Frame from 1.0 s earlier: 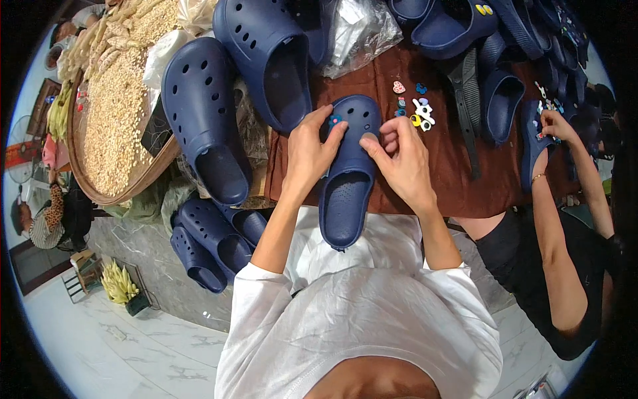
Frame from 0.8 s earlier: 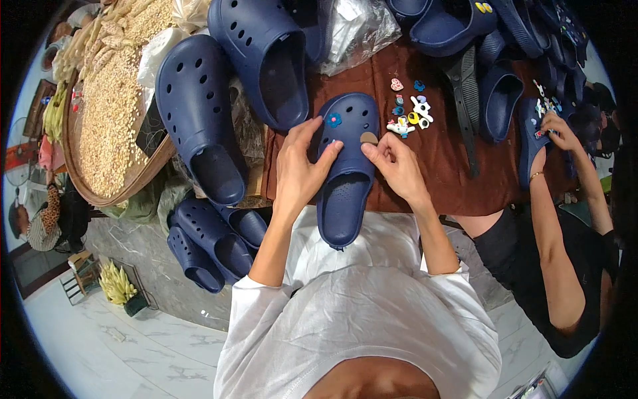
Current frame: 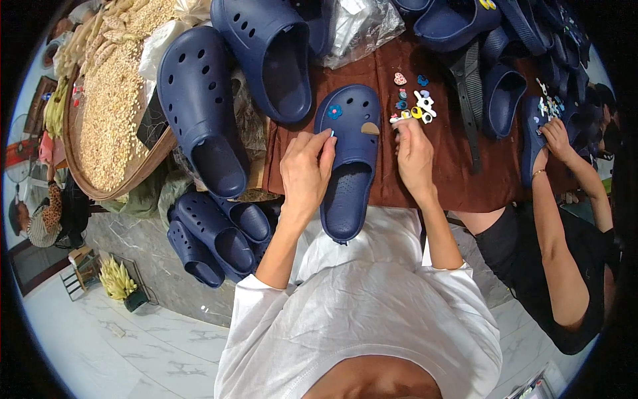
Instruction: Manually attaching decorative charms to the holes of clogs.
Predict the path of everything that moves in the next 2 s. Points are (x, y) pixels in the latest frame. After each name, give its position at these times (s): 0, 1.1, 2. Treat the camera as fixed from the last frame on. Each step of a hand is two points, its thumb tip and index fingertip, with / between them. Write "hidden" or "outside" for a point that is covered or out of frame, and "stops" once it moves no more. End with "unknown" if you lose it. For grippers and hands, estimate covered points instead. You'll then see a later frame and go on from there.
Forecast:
right hand: (399, 127)/(396, 127) (367, 129)/(382, 132) (374, 122)/(386, 133)

